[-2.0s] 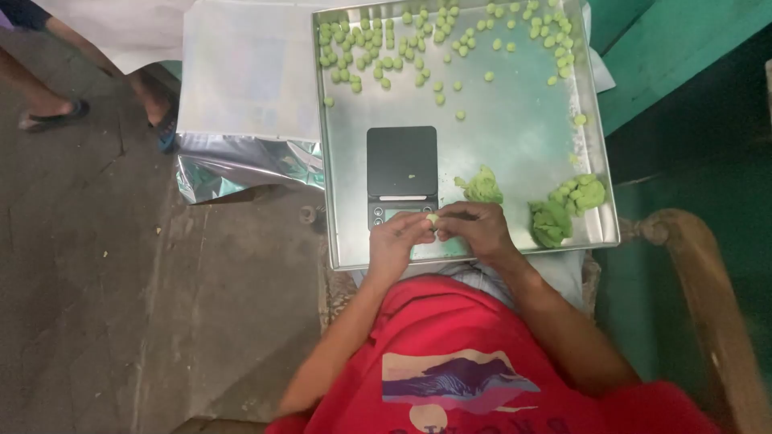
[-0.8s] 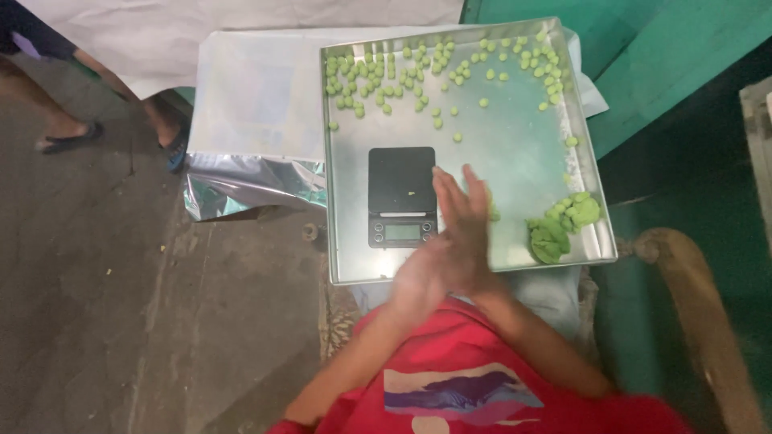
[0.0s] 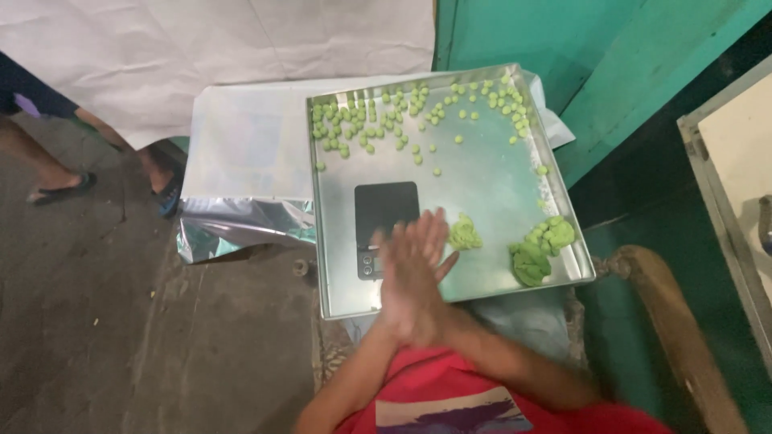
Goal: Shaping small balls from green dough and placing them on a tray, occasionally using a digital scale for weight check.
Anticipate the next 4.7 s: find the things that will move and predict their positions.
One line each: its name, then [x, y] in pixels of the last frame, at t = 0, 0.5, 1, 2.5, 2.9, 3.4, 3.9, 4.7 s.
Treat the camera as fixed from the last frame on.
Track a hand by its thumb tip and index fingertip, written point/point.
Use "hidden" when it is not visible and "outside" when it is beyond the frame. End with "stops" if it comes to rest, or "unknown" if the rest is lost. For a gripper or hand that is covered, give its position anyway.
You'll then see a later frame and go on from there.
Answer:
small green dough ball: hidden hidden hidden hidden hidden [461, 244] [388, 224] [414, 252]
ragged light green dough lump: [464, 233] [464, 233] [464, 233] [458, 232] [457, 238] [459, 238] [450, 239] [450, 239]
left hand: [375, 251]/[411, 220] [386, 234]/[419, 221] [378, 246]/[408, 232] [460, 272]/[469, 250] [450, 271]/[464, 246] [464, 266]/[459, 241] [391, 230]/[391, 218] [410, 254]/[412, 250]
right hand: [422, 299]/[406, 231] [425, 226]/[428, 175] [423, 270]/[421, 256] [465, 255]/[474, 248] [471, 259]/[472, 252] [466, 242]/[475, 231] [444, 244]/[444, 242] [419, 260]/[421, 245]

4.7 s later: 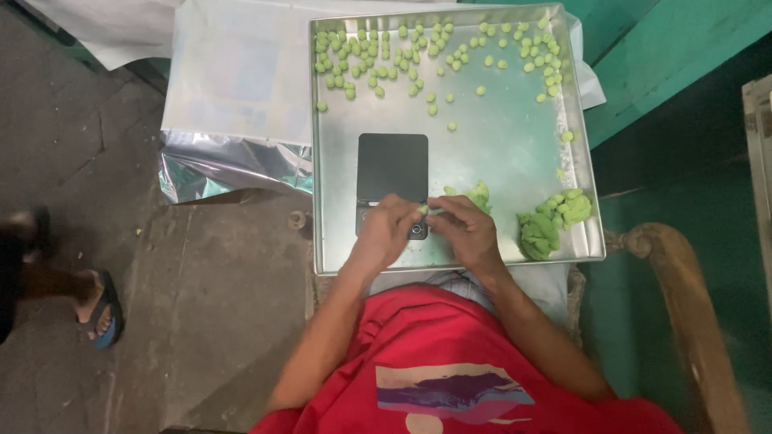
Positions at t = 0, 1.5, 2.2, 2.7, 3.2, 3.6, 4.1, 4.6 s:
small green dough ball: [423, 209] [419, 231] [420, 228] [421, 232] [422, 233] [421, 236] [422, 229] [423, 230]
left hand: [419, 211]/[421, 207] [416, 233]/[415, 222] [417, 232]/[416, 222] [417, 237]/[417, 226] [420, 237]/[421, 225] [415, 237]/[419, 236] [414, 232]/[414, 224] [417, 237]/[419, 227]
right hand: [429, 219]/[432, 202] [420, 242]/[422, 230] [418, 240]/[421, 228] [425, 235]/[425, 234] [428, 232]/[429, 228] [422, 242]/[425, 233] [422, 237]/[425, 229] [421, 236]/[425, 227]

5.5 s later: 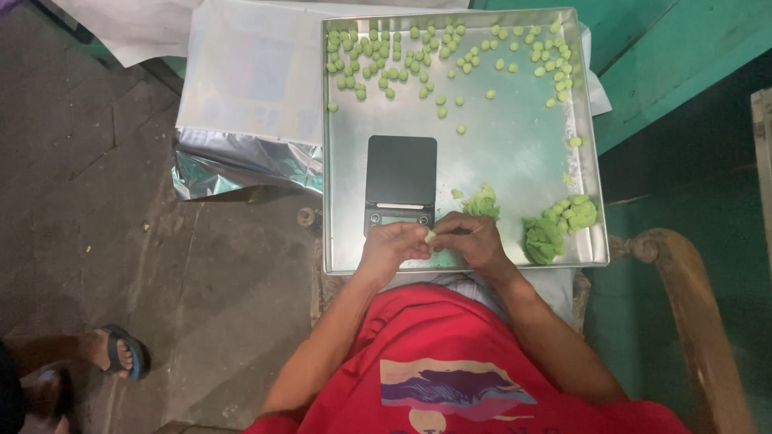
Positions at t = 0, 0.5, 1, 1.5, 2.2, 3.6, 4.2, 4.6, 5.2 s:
small green dough ball: [429, 236] [431, 225] [434, 244] [426, 225] [421, 226] hidden hidden hidden [458, 204]
left hand: [423, 233]/[426, 231] [426, 231]/[425, 221] [432, 249]/[433, 229] [423, 231]/[418, 218] [421, 232]/[418, 218] [427, 236]/[414, 202] [407, 237]/[412, 222] stops
right hand: [431, 240]/[433, 232] [432, 231]/[434, 224] [435, 243]/[437, 246] [430, 234]/[432, 227] [425, 236]/[421, 225] [433, 229]/[426, 222] [451, 211]/[446, 200] [453, 212]/[449, 207] [463, 206]/[453, 192]

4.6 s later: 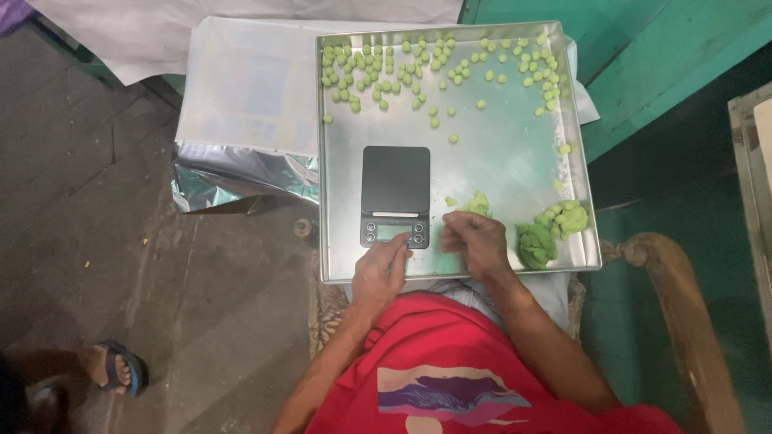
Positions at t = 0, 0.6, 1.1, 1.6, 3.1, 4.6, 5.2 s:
right hand: [449, 222]/[445, 216] [458, 215]/[448, 202] [466, 215]/[464, 205] [477, 210]/[473, 199] [470, 216]/[458, 221] [470, 210]/[460, 214] [463, 214]/[457, 202]

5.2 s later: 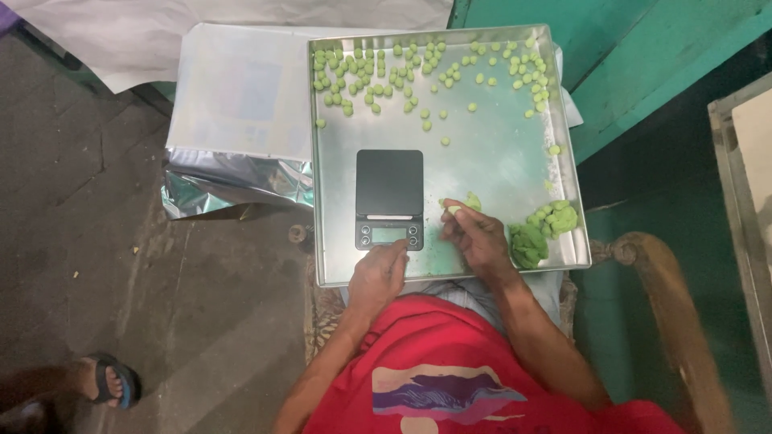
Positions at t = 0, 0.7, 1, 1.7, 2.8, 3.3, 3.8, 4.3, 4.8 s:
small green dough ball: [454, 210] [456, 217] hidden hidden hidden hidden [423, 234] [415, 230] [497, 114]
left hand: [404, 254]/[407, 243] [404, 255]/[407, 244] [404, 255]/[407, 243] [405, 255]/[407, 244] [404, 254]/[407, 243] [389, 193]/[428, 171] [400, 207]/[435, 204] [369, 208]/[407, 198] [434, 240]/[435, 226]
right hand: [457, 214]/[450, 202] [463, 213]/[457, 206] [458, 214]/[453, 205] [460, 215]/[454, 219] [503, 197]/[476, 217] [439, 218]/[435, 183] [411, 213]/[431, 142] [411, 240]/[409, 222] [482, 211]/[495, 191]

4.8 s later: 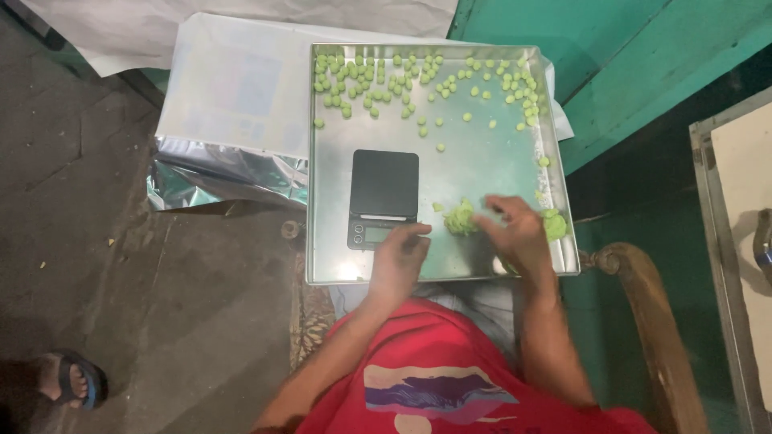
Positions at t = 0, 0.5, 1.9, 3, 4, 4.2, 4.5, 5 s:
small green dough piece: hidden hidden [481, 205] [471, 197] [428, 187] [426, 190] [386, 181] [385, 189]
ragged light green dough lump: [460, 218] [461, 223] [454, 231] [454, 238] stops
left hand: [426, 243]/[428, 229] [450, 243]/[451, 227] [461, 239]/[447, 214] [455, 230]/[454, 217] [427, 229]/[435, 221] [407, 217]/[410, 202] [367, 208]/[368, 187] [379, 209]/[377, 191]
right hand: [474, 217]/[487, 198] [466, 212]/[468, 206] [493, 205]/[491, 201] [486, 192]/[477, 190] [428, 190]/[435, 179] [425, 201]/[431, 191] [392, 192]/[392, 185] [389, 197]/[387, 190]

